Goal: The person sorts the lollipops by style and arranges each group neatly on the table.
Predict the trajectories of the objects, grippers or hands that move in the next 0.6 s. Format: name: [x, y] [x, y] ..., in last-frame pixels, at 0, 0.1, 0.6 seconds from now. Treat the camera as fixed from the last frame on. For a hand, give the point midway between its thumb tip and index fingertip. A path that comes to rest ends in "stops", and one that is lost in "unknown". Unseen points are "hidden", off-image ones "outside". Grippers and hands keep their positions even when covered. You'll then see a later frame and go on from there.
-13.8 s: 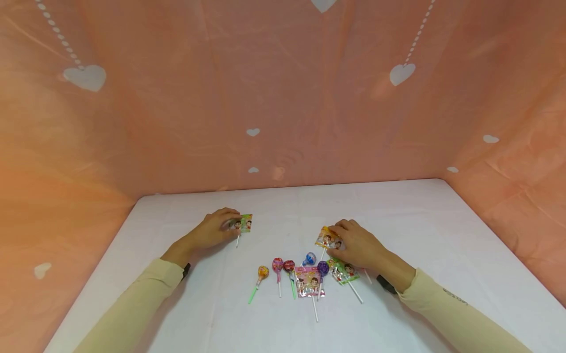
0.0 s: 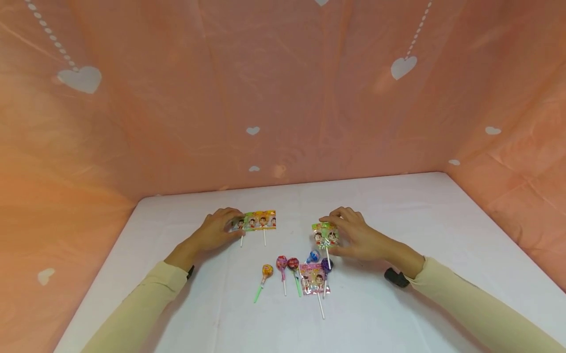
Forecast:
green flat packet lollipop: [325, 235] [322, 234] [311, 229]
right hand: [321, 237] [318, 236] [308, 230]

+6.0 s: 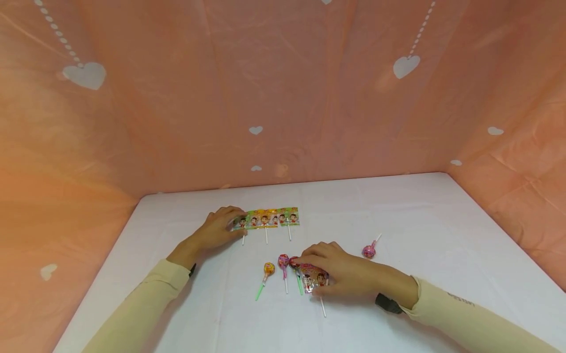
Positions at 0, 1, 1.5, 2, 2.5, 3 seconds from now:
pink flat packet lollipop: [316, 279] [317, 278] [317, 277] [316, 276] [315, 277] [314, 262]
right hand: [301, 279] [311, 280] [313, 284] [311, 279] [311, 277] [309, 265]

